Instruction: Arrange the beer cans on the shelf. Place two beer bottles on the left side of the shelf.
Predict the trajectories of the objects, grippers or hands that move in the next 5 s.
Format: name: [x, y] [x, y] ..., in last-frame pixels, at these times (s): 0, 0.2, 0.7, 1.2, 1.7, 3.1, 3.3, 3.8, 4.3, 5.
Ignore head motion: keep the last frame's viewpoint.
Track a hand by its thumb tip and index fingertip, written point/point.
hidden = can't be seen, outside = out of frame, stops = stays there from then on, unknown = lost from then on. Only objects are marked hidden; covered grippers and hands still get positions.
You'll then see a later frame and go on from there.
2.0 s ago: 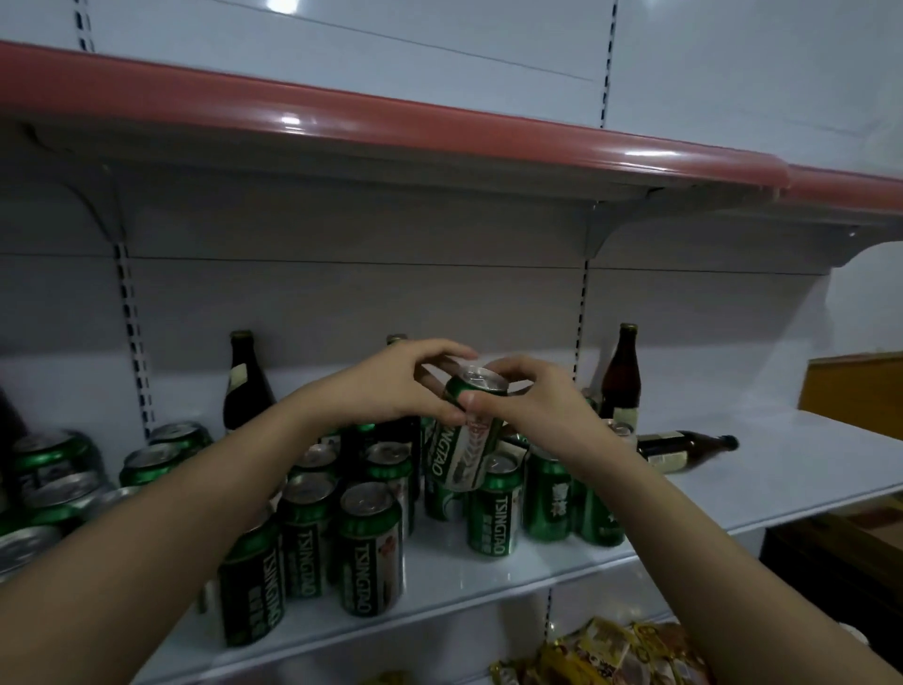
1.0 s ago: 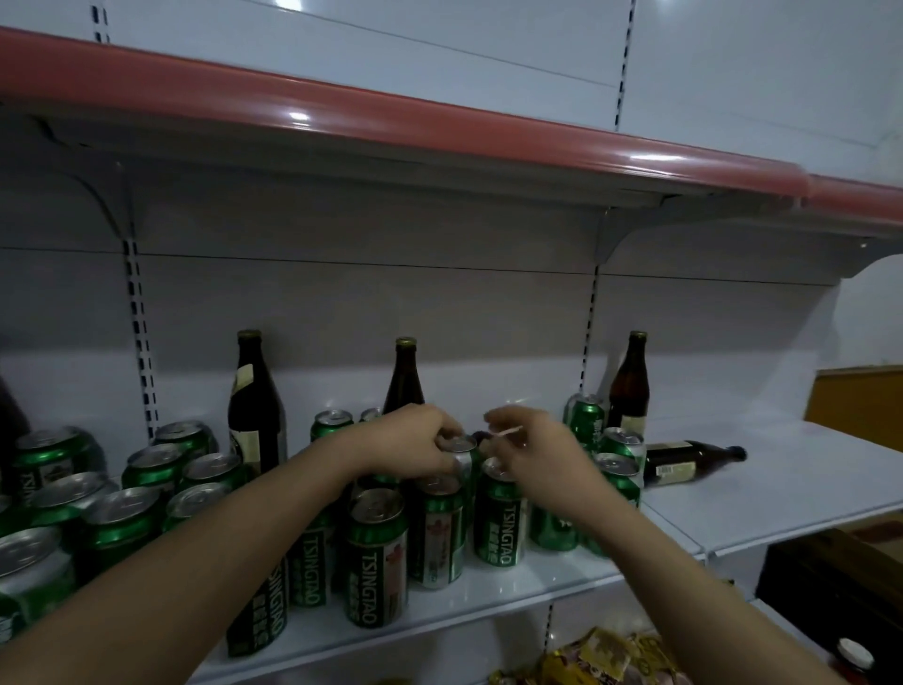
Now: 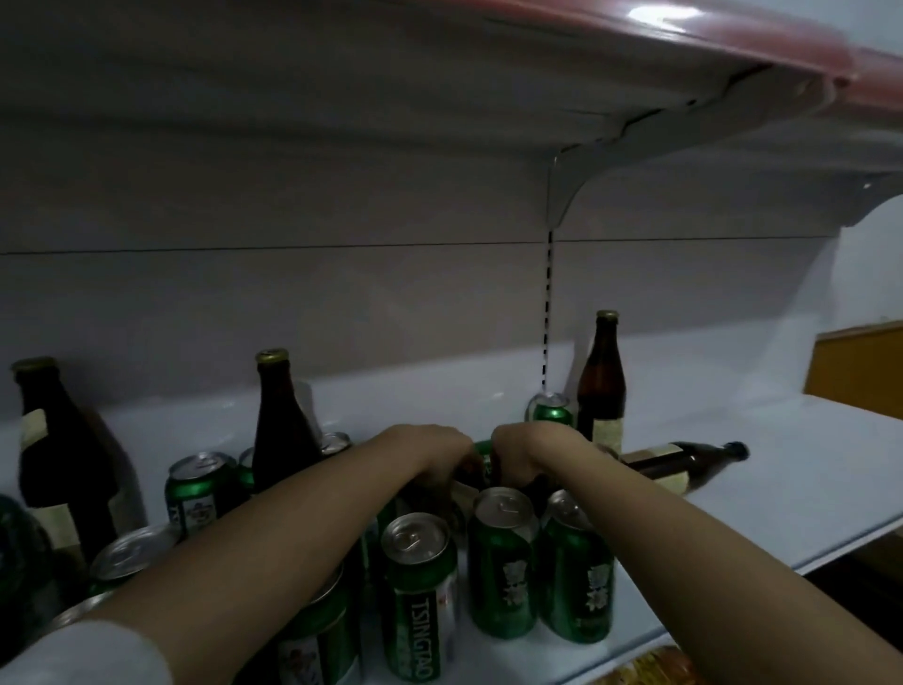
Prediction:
brown Franziskaner beer bottle: [459, 494] [463, 489] [444, 452] [444, 370] [433, 377] hidden hidden hidden hidden hidden
left hand: [448, 524]/[480, 486] [452, 514]/[482, 479] [429, 483]/[441, 435] [447, 410]/[437, 357] [452, 368]/[444, 339] unknown
right hand: [502, 478]/[512, 472] [516, 484]/[515, 478] [478, 459]/[486, 429] [479, 293]/[516, 267] [488, 265]/[474, 301] unknown

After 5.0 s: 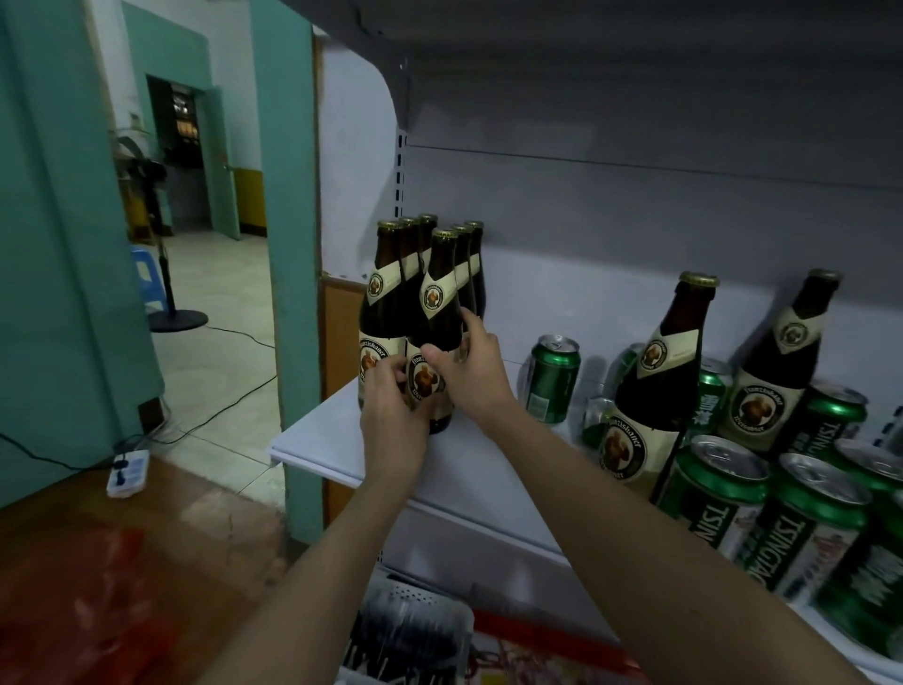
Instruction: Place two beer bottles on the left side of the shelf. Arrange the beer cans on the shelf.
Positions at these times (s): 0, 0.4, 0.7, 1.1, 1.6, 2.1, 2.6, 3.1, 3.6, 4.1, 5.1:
left hand: [439, 395]/[411, 359] [451, 389]/[420, 367] [519, 340]/[503, 323] [814, 246]/[744, 246] outside outside outside outside outside outside outside
right hand: [422, 348]/[458, 307] [453, 372]/[471, 347] [527, 331]/[527, 352] [834, 247]/[827, 294] outside outside outside outside outside outside outside

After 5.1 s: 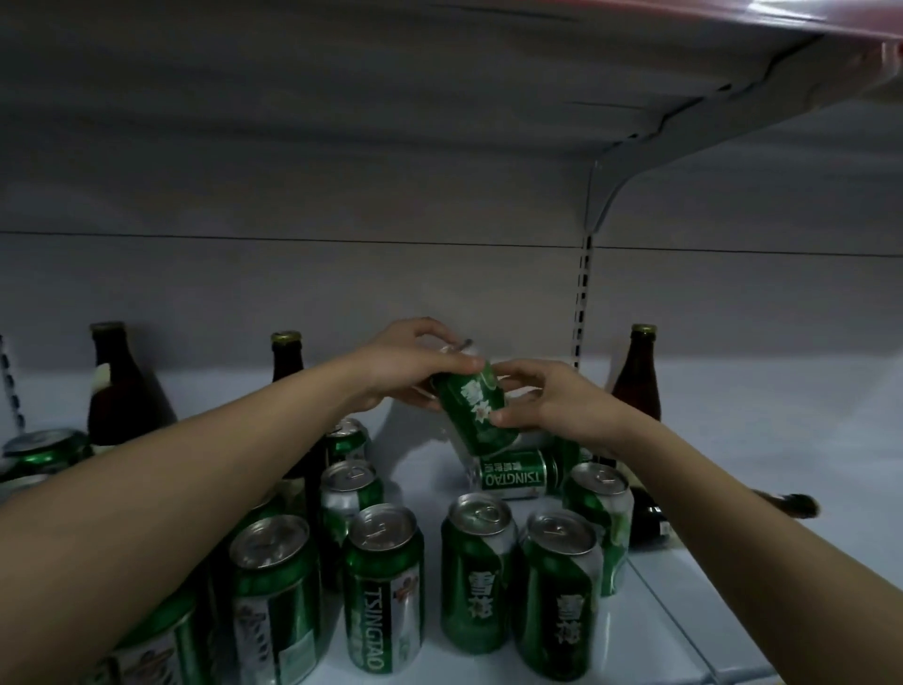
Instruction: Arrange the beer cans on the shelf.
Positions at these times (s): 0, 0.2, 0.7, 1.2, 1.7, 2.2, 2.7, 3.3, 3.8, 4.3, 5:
green Snow beer can: [474, 405] [446, 445] [419, 502] stops
green Tsingtao beer can: [514, 473] [514, 473] [514, 473] [514, 473] [506, 474] [492, 463] [495, 392] [494, 374] [506, 445] [501, 476] [498, 475]
left hand: [482, 366]/[464, 345] [467, 423]/[459, 388] [441, 486]/[445, 453] [477, 449]/[465, 430] [491, 484]/[475, 476] [466, 458]/[470, 441] [492, 423]/[494, 372] [498, 387]/[494, 367] [512, 430]/[510, 391] [494, 484]/[502, 438] [726, 485]/[711, 444]
right hand: [491, 417]/[482, 373] [457, 439]/[451, 412] [443, 497]/[442, 473] [505, 436]/[498, 421] [533, 495]/[512, 451] [512, 473]/[505, 442] [509, 364]/[508, 359] [514, 308]/[500, 309] [504, 418]/[509, 384] [497, 463]/[503, 453] [770, 459]/[769, 469]

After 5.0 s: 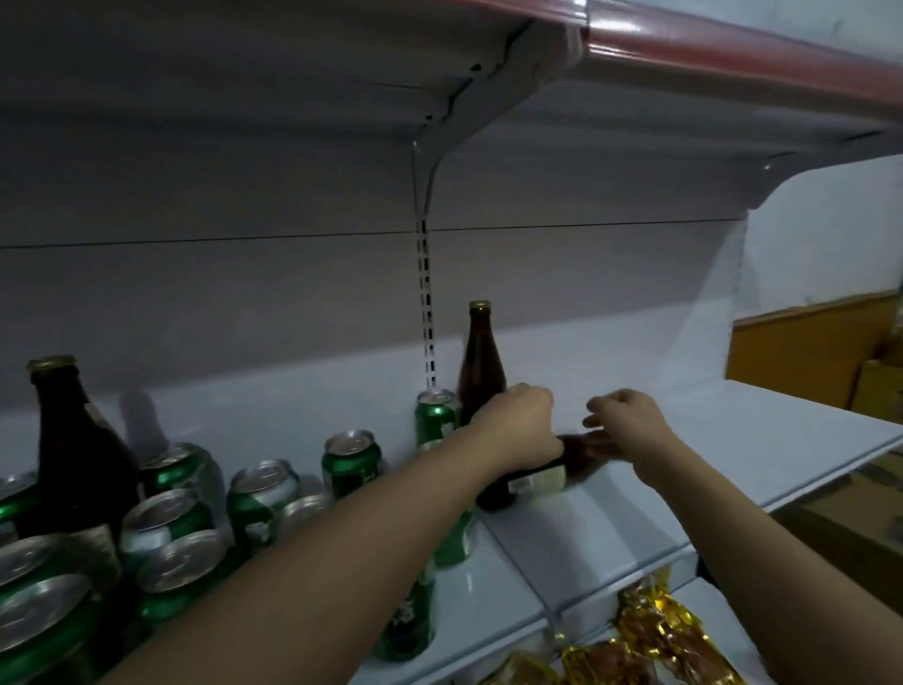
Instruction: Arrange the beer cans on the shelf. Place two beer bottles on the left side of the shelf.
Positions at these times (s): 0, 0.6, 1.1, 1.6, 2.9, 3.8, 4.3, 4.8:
brown Franziskaner beer bottle: [543, 473] [550, 463] [559, 454] [566, 498] outside hidden hidden hidden
left hand: [553, 437]/[544, 403] [573, 485]/[545, 433] [589, 468]/[543, 438] [574, 461]/[562, 473] outside unknown
right hand: [592, 407]/[591, 416] [584, 442]/[583, 465] [594, 431]/[599, 437] [580, 377]/[530, 413] outside unknown

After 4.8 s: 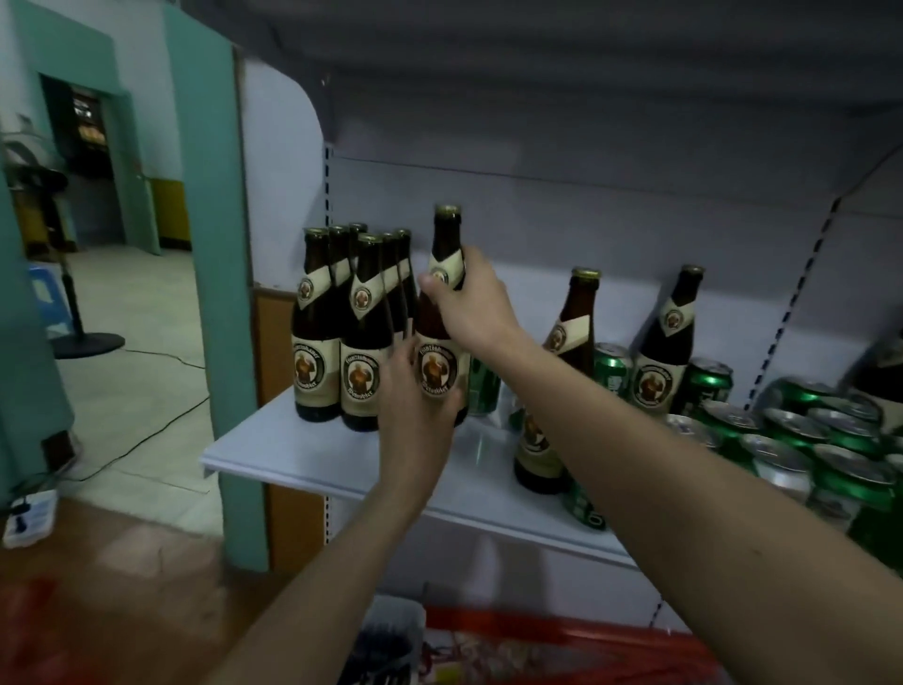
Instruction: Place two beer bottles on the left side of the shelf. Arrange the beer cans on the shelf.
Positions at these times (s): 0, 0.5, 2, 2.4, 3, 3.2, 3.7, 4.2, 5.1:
brown Franziskaner beer bottle: [442, 325] [423, 328] [439, 319] stops
green beer can: [484, 384] [484, 384] [484, 384] [473, 366] [479, 375] [463, 352] [700, 174] [751, 332] [743, 380]
left hand: [461, 385]/[420, 333] [454, 409]/[415, 354] unknown
right hand: [423, 269]/[438, 265] [411, 289]/[429, 285] [471, 336]/[492, 314] [477, 363]/[492, 333] [468, 371]/[490, 344] [458, 353]/[464, 310] [679, 134]/[727, 85] [735, 313]/[772, 266] [706, 349]/[710, 349]

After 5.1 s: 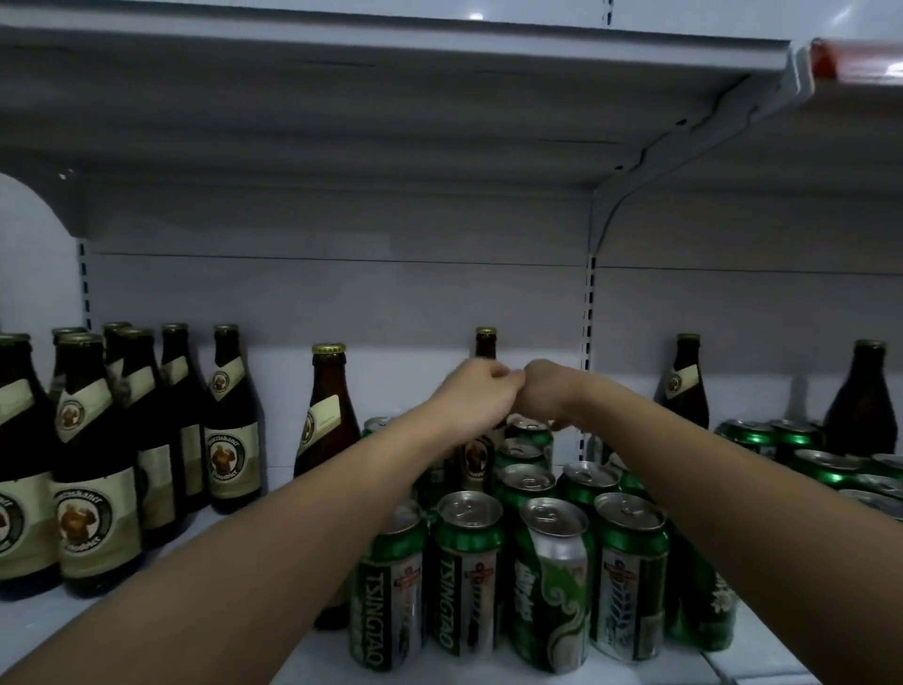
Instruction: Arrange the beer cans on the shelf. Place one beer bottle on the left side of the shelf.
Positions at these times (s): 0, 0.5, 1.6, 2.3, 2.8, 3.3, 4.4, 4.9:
green Snow beer can: [408, 505] [408, 505] [372, 402] [377, 257] [298, 378] [299, 570] [280, 599] [280, 599]
brown Franziskaner beer bottle: [327, 445] [327, 445] [327, 445] [327, 445] [327, 445] [327, 445] [324, 483] [331, 462]
left hand: [517, 369]/[520, 386] [206, 268]/[233, 262] [327, 401]/[327, 387] [311, 178]/[312, 201] [246, 289]/[240, 297] [272, 550]/[249, 513] [310, 438]/[324, 421] [294, 417]/[315, 417]
right hand: [498, 410]/[505, 409] [394, 405]/[396, 413] [381, 420]/[374, 395] [341, 274]/[377, 234] [177, 398]/[262, 340] [237, 605]/[271, 531] [295, 387]/[326, 384] [320, 379]/[338, 366]

